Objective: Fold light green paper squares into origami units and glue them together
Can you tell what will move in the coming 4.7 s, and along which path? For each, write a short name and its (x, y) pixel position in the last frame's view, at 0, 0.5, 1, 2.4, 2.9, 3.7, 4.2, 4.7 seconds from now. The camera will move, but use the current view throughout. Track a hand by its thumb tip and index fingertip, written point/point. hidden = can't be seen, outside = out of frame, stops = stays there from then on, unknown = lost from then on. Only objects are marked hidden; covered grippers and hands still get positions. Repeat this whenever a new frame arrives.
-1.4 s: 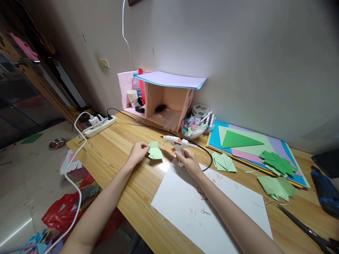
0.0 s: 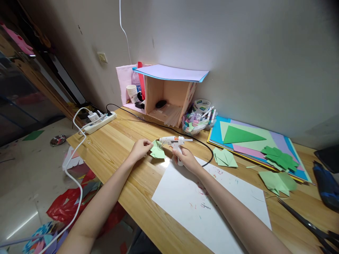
white hot glue gun: (176, 143) (176, 142) (177, 142) (176, 137) (179, 136) stops
light green origami unit: (157, 150) (157, 149) (156, 149) (158, 146) (158, 144) (167, 147) (165, 150) (165, 151)
left hand: (154, 145)/(153, 148) (153, 145)/(153, 147) (153, 144)/(152, 146) (155, 142)/(154, 142) (154, 140)/(153, 138) (160, 142)/(160, 141) (163, 146)/(164, 149) (163, 148)/(163, 149)
right hand: (174, 149)/(177, 163) (174, 149)/(177, 163) (174, 148)/(177, 162) (175, 144)/(178, 143) (177, 149)/(186, 138) (166, 153)/(163, 156) (164, 155)/(162, 162) (167, 153)/(164, 157)

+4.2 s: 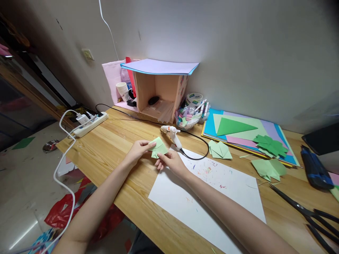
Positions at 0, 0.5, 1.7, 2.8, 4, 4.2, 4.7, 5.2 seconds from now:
light green origami unit: (159, 148) (159, 149) (159, 153) (158, 155) (159, 154) (160, 153) (161, 156) (160, 152)
left hand: (156, 144)/(158, 147) (156, 146)/(157, 147) (159, 149)/(156, 149) (160, 151)/(159, 149) (159, 151)/(159, 150) (160, 156)/(160, 157) (161, 158)/(159, 160) (159, 150)/(160, 152)
right hand: (158, 153)/(156, 160) (161, 150)/(158, 155) (164, 149)/(165, 154) (163, 150)/(164, 155) (164, 150)/(166, 155) (165, 149)/(166, 154) (161, 152)/(163, 153) (165, 148)/(163, 152)

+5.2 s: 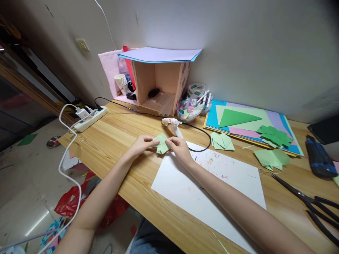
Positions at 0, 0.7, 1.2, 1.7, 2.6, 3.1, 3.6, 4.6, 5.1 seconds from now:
light green origami unit: (162, 144) (163, 149) (163, 153) (166, 157) (252, 190) (250, 189) (247, 185) (227, 135) (228, 139)
left hand: (160, 142)/(161, 144) (161, 147)/(158, 151) (163, 149)/(160, 153) (167, 153)/(164, 157) (280, 206)/(258, 202) (273, 197)/(256, 195) (263, 183)/(253, 188) (229, 144)/(239, 133) (244, 166)/(251, 164)
right hand: (166, 140)/(165, 144) (166, 141)/(165, 144) (166, 142)/(164, 146) (167, 148)/(165, 151) (296, 193)/(289, 192) (284, 188)/(276, 186) (273, 166)/(264, 165) (270, 167)/(264, 163) (275, 168)/(262, 161)

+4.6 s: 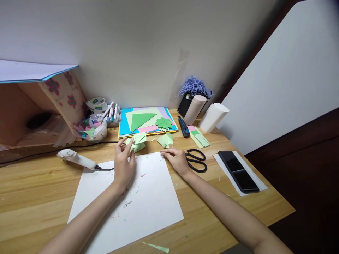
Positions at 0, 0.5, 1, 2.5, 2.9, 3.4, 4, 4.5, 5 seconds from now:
white hot glue gun: (75, 157) (75, 157) (75, 157) (75, 157) (75, 157) (75, 157) (77, 160) (63, 173) (66, 173)
light green origami unit: (165, 140) (165, 140) (165, 140) (128, 169) (79, 196) (58, 192) (51, 200) (55, 197) (54, 196)
left hand: (133, 152)/(135, 140) (148, 164)/(152, 159) (145, 164)/(152, 161) (116, 167)/(116, 157) (64, 194)/(73, 195) (35, 193)/(45, 192) (35, 193)/(37, 200) (37, 192)/(42, 196) (34, 193)/(39, 198)
right hand: (164, 153)/(161, 152) (164, 153)/(158, 151) (162, 153)/(157, 152) (144, 190)/(126, 188) (92, 221)/(59, 236) (89, 187)/(76, 185) (80, 170)/(82, 170) (61, 187)/(63, 185) (63, 188)/(64, 179)

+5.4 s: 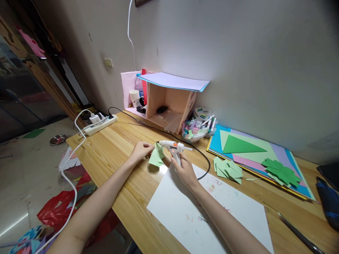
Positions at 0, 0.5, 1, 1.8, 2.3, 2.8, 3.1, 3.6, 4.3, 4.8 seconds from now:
light green origami unit: (157, 155) (157, 155) (156, 154) (156, 152) (154, 150) (162, 150) (165, 155) (173, 161) (170, 171) (169, 171)
left hand: (155, 147)/(154, 151) (156, 147)/(154, 151) (155, 147)/(154, 151) (154, 144)/(153, 147) (153, 142)/(152, 144) (156, 142)/(156, 142) (158, 146)/(159, 146) (167, 152)/(167, 150) (170, 159)/(168, 160) (171, 163)/(172, 162)
right hand: (172, 157)/(170, 151) (172, 158)/(170, 151) (173, 158)/(171, 151) (174, 156)/(172, 150) (176, 155)/(174, 154) (173, 153)/(174, 151) (186, 157)/(184, 155) (178, 167)/(175, 175) (175, 174)/(174, 183) (174, 174)/(174, 183)

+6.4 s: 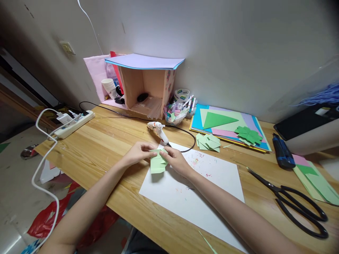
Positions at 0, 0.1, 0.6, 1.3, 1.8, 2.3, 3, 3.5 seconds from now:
white hot glue gun: (158, 129) (158, 129) (158, 129) (158, 129) (158, 129) (154, 130) (155, 141) (155, 143)
light green origami unit: (158, 161) (158, 160) (155, 157) (144, 141) (128, 132) (130, 134) (136, 133) (136, 133)
left hand: (159, 154)/(159, 153) (158, 154)/(159, 152) (154, 152)/(156, 148) (142, 135)/(141, 136) (124, 129)/(122, 127) (127, 130)/(127, 129) (132, 131)/(132, 128) (133, 131)/(133, 128)
right hand: (161, 152)/(163, 158) (162, 151)/(163, 159) (169, 146)/(167, 148) (169, 146)/(165, 147) (170, 145)/(167, 148) (156, 138)/(155, 136) (157, 149)/(156, 152) (156, 151)/(154, 151)

